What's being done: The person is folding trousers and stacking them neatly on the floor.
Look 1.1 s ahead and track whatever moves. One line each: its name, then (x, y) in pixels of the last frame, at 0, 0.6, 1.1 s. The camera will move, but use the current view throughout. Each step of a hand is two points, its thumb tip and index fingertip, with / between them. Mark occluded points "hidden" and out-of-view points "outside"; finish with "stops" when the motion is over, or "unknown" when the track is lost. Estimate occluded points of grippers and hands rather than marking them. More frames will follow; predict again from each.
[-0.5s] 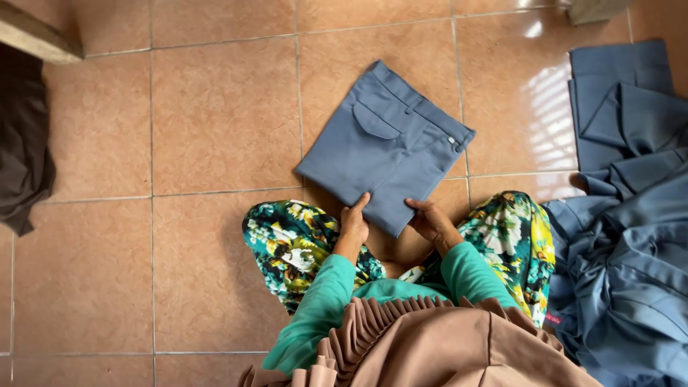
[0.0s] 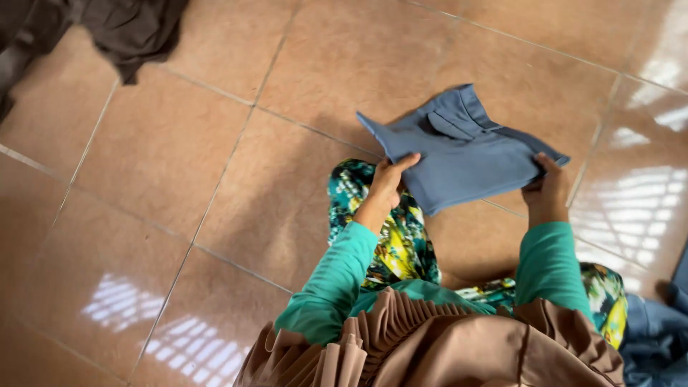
folded blue-gray trousers: (462, 154) (230, 168) (236, 194)
left hand: (415, 158)/(409, 155) (208, 219)/(197, 219) (250, 240)/(225, 237)
right hand: (543, 156)/(544, 163) (291, 116)/(301, 104) (322, 145)/(326, 134)

